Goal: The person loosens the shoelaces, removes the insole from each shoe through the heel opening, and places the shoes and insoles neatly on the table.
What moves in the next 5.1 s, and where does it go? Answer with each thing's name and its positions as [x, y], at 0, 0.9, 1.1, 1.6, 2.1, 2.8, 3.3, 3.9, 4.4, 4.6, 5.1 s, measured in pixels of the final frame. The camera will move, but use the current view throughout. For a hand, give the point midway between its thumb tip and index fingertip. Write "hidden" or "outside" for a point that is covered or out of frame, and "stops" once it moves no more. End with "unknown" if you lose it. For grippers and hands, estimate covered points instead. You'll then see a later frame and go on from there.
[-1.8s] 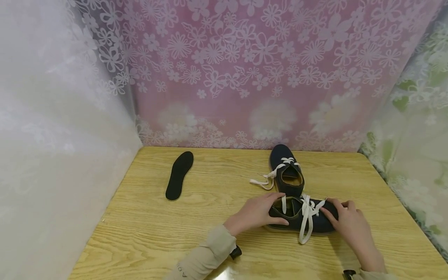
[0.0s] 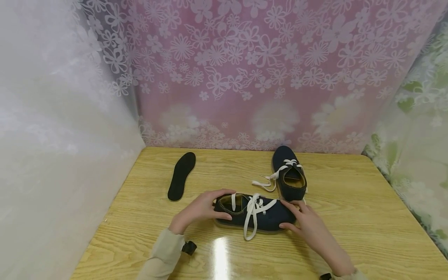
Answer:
navy sneaker with white laces: [254, 212] [245, 206] stops
left hand: [239, 204] [231, 199] [231, 199] [241, 196] [245, 199] [245, 189] [240, 180] [231, 176] [242, 181] [246, 189] [238, 179]
right hand: [284, 212] [260, 203] [263, 203] [257, 202] stops

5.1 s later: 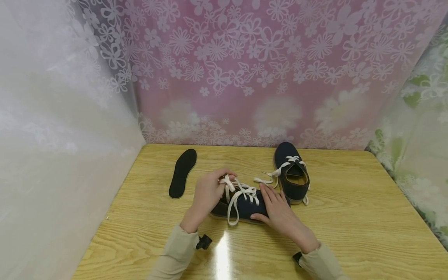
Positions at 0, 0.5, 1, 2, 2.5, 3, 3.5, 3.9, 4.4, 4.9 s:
left hand: [240, 176] [236, 183] [245, 195] [246, 186] [240, 176] [241, 163] [257, 155] [250, 185] [248, 186] [259, 189]

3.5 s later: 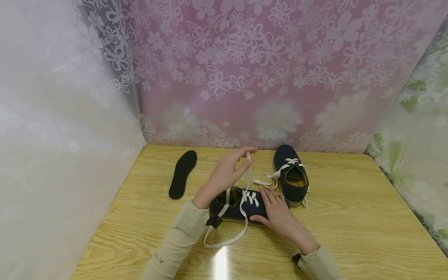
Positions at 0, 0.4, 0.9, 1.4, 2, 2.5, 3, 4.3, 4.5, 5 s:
left hand: [260, 158] [253, 188] [250, 189] [262, 192] [258, 189] [248, 183] [252, 186] [250, 195] [249, 190] [249, 171]

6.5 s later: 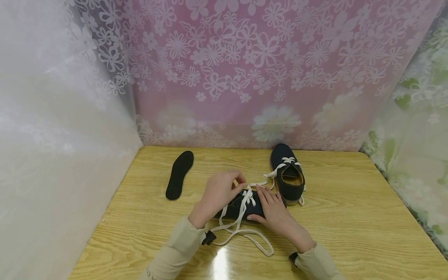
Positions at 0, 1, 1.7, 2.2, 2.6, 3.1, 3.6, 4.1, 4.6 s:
left hand: [250, 185] [241, 173] [241, 204] [244, 164] [245, 174] [232, 189] [229, 197] [228, 193] [229, 192]

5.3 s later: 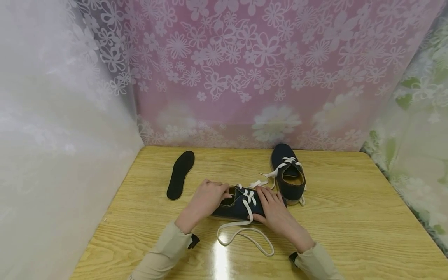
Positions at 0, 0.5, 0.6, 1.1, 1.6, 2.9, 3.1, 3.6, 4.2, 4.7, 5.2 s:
black insole: hidden [227, 193] [227, 194] [219, 192] [217, 192] [214, 190] [213, 190] [207, 187] [186, 177] [198, 188] [198, 193]
left hand: [234, 196] [236, 183] [236, 184] [220, 176] [226, 194] [219, 193] [222, 195] [216, 192] [194, 180] [202, 194] [204, 201]

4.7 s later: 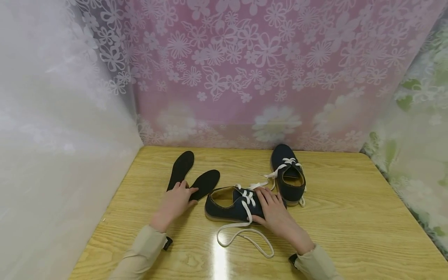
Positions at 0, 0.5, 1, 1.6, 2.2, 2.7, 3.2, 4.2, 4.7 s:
navy sneaker with white laces: [245, 204] [245, 204] [245, 205] [245, 204] [246, 204] [245, 205] [245, 206] [248, 215] [249, 215]
black insole: [198, 189] [198, 193] [202, 181] [196, 176] stops
left hand: [202, 194] [203, 201] [209, 194] [204, 188] [231, 175] [249, 190] [246, 190] [242, 206] [243, 204]

